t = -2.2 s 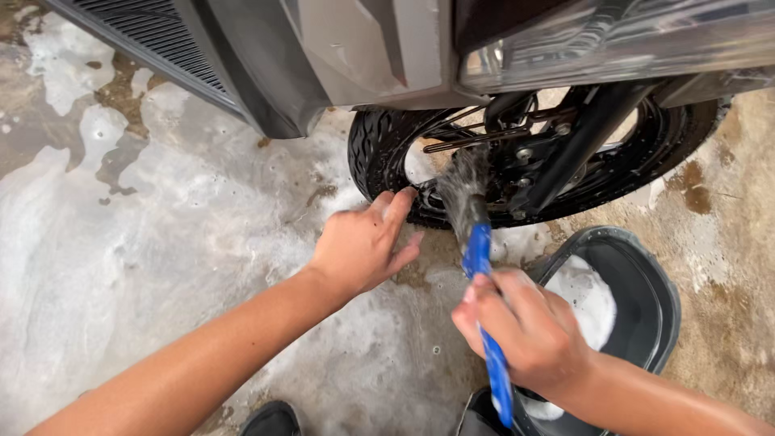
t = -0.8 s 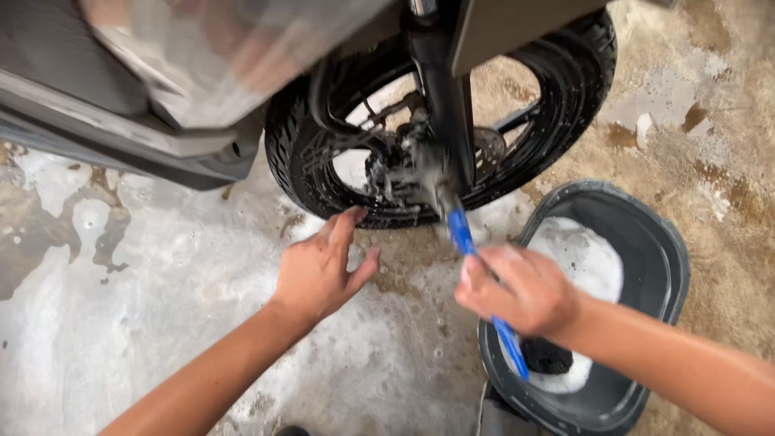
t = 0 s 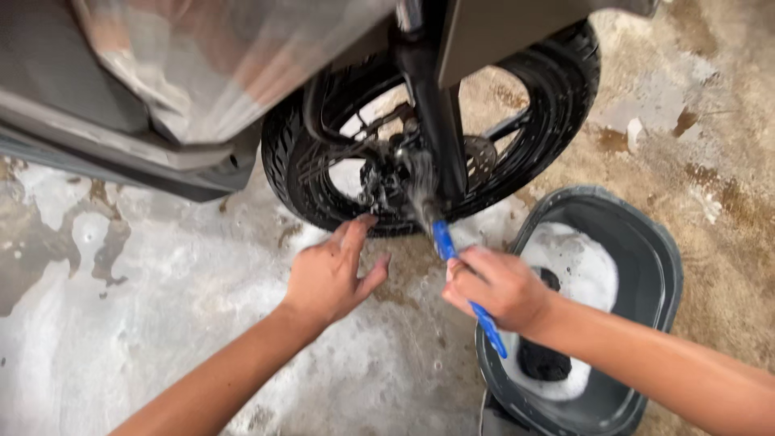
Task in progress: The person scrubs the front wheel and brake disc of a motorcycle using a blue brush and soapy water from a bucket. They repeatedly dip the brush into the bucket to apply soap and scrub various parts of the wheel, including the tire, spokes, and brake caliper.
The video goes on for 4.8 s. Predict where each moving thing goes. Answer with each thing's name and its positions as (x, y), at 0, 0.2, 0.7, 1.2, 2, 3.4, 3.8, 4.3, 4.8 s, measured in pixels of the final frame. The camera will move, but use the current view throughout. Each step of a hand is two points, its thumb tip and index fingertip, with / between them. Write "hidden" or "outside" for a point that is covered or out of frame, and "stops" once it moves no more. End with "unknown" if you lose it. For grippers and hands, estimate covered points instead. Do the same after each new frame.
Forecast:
blue-handled brush: (447, 246) (466, 246) (442, 232) (418, 252) (408, 282) (331, 259) (350, 261) (331, 252) (363, 267)
left hand: (384, 257)/(366, 215) (383, 258)/(367, 216) (384, 261)/(366, 216) (386, 257)/(368, 213) (364, 260)/(349, 221) (323, 262)/(314, 243) (339, 262)/(327, 243) (324, 278)/(314, 259) (325, 277)/(313, 259)
right hand: (451, 284)/(465, 281) (460, 281)/(471, 272) (448, 276)/(457, 268) (427, 279)/(437, 276) (425, 310)/(433, 312) (316, 291)/(326, 287) (339, 283)/(341, 274) (337, 292)/(340, 283) (353, 279)/(359, 278)

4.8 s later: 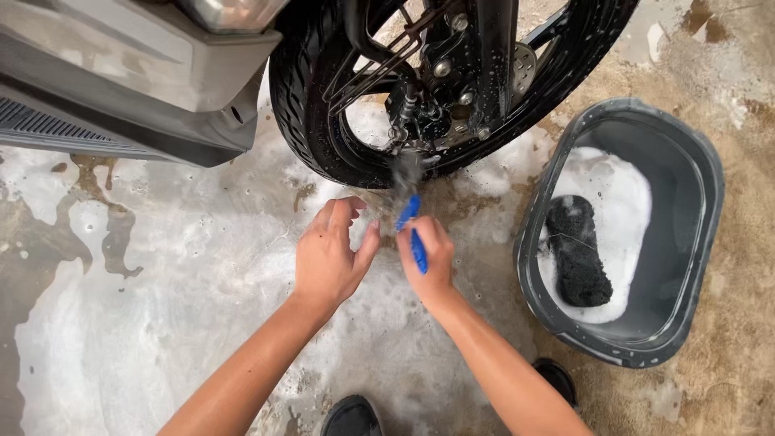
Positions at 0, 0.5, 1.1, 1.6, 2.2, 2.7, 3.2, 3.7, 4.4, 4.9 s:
blue-handled brush: (409, 212) (405, 213) (658, 82) (611, 28) (639, 6) (571, 57) (584, 51) (632, 72) (612, 99) (568, 119)
left hand: (378, 224)/(361, 206) (382, 229)/(363, 211) (545, 143)/(530, 115) (545, 111)/(535, 80) (546, 107)/(526, 83) (544, 107)/(523, 71) (594, 179)/(560, 121) (502, 176)/(484, 161) (564, 142)/(549, 105) (541, 157)/(528, 117)
right hand: (400, 226)/(407, 223) (394, 235)/(398, 224) (656, 105)/(664, 97) (605, 52)/(630, 32) (634, 28)/(654, 18) (569, 98)/(592, 78) (600, 68)/(602, 63) (647, 94)/(651, 91) (593, 128)/(611, 119) (571, 133)/(582, 129)

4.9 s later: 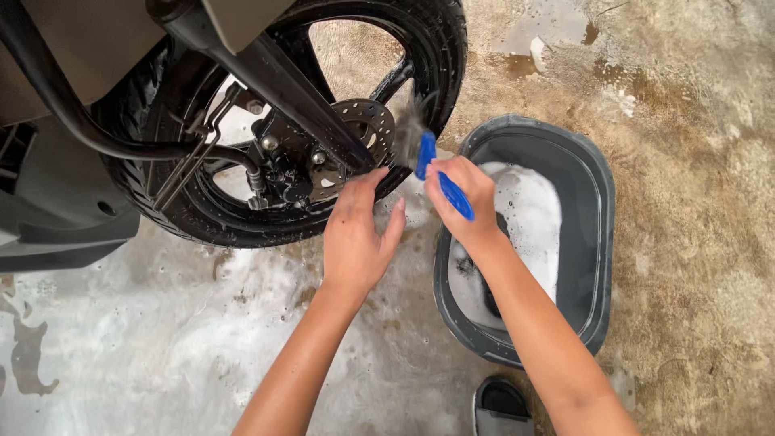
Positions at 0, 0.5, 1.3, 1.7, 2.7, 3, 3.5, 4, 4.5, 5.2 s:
blue-handled brush: (426, 157) (401, 181) (416, 180) (389, 193) (390, 190) (399, 185) (367, 219) (359, 218) (374, 220) (485, 226)
left hand: (403, 201)/(383, 166) (392, 239)/(380, 208) (388, 242)/(372, 217) (389, 242)/(372, 218) (391, 242)/(376, 218) (391, 242)/(374, 218) (383, 239)/(370, 221) (369, 239)/(357, 228) (372, 245)/(361, 232) (522, 196)/(507, 191)
right hand: (434, 169)/(440, 165) (404, 198)/(403, 192) (401, 205)/(405, 203) (396, 202)/(400, 201) (398, 195)/(403, 195) (405, 192)/(409, 192) (374, 227)/(375, 223) (362, 232)/(365, 231) (367, 235)/(366, 231) (510, 205)/(514, 203)

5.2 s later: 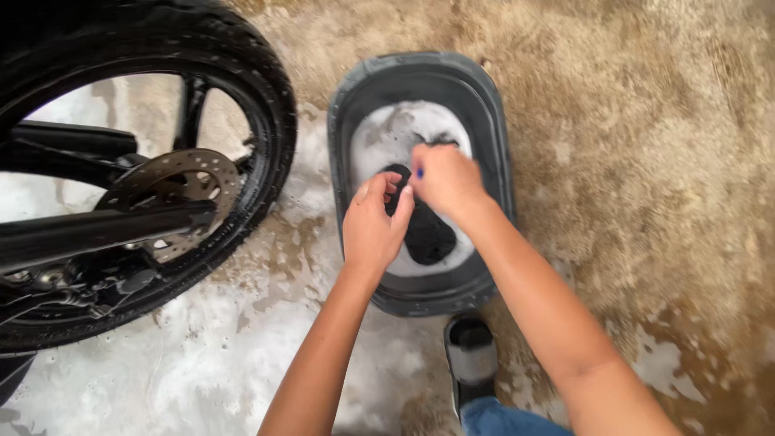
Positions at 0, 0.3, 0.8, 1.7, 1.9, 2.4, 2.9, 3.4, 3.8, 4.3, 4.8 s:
blue-handled brush: (424, 163) (421, 172) (482, 41) (467, 204) stops
black motorcycle front wheel: (109, 194) (109, 194) (109, 194) (109, 194) (109, 194) (109, 194) (109, 194) (109, 194) (109, 194) (78, 211) (34, 262)
left hand: (408, 191)/(395, 181) (475, 200)/(454, 195) unknown
right hand: (414, 181)/(419, 175) (465, 226)/(467, 214) unknown

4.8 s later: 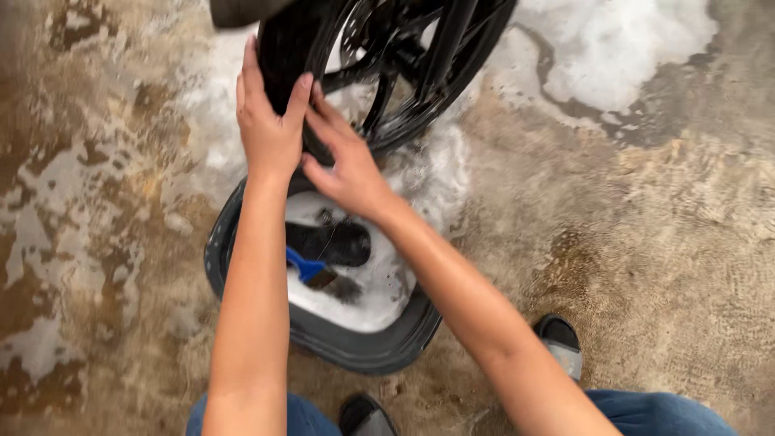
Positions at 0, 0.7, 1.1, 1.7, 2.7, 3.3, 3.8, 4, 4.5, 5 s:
blue-handled brush: (310, 269) (316, 288) (397, 252) (389, 234) (368, 110) (348, 108) (436, 99) (403, 100) (394, 108) (382, 123)
black motorcycle front wheel: (387, 48) outside stops
left hand: (310, 74)/(248, 32) (352, 285)/(341, 270) (375, 286)/(363, 270) (403, 232)/(388, 213) (350, 112)/(340, 108) (348, 106)/(338, 107) (371, 122)/(362, 117) (377, 112)/(369, 109) (381, 130)/(374, 126) (389, 130)/(383, 137)
right hand: (307, 153)/(305, 98) (331, 315)/(328, 300) (405, 260)/(395, 240) (394, 243)/(391, 231) (398, 146)/(388, 108) (374, 135)/(372, 99) (425, 137)/(429, 107) (412, 130)/(413, 108) (405, 135)/(400, 110) (400, 150)/(402, 117)

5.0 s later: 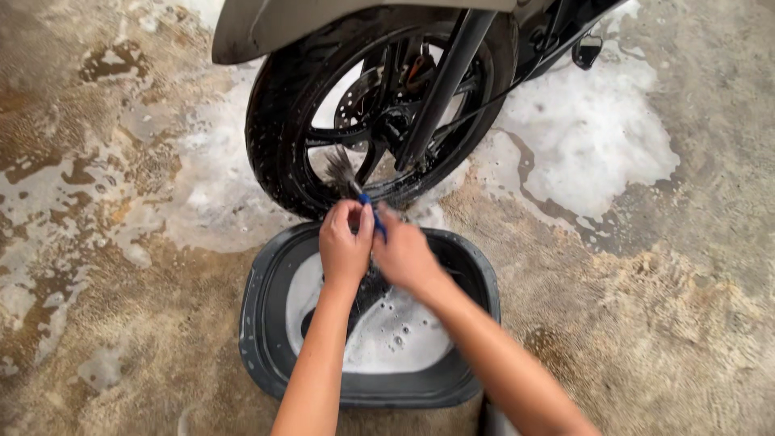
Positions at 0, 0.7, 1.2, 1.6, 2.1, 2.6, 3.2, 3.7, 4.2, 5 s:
blue-handled brush: (364, 200) (422, 276) (433, 251) (481, 203) (405, 164) (403, 174) (557, 123) (543, 89) (527, 96) (545, 92)
left hand: (370, 205)/(364, 211) (407, 249)/(405, 254) (420, 225)/(413, 217) (461, 180)/(447, 161) (396, 165)/(390, 146) (396, 176)/(390, 161) (473, 161)/(464, 148) (489, 153)/(480, 139) stops
right hand: (378, 226)/(384, 195) (433, 313)/(421, 284) (423, 245)/(426, 241) (489, 231)/(494, 212) (396, 199)/(402, 178) (400, 217)/(409, 208) (570, 153)/(578, 149) (540, 124)/(551, 117) (532, 133)/(540, 125) (540, 128)/(551, 126)

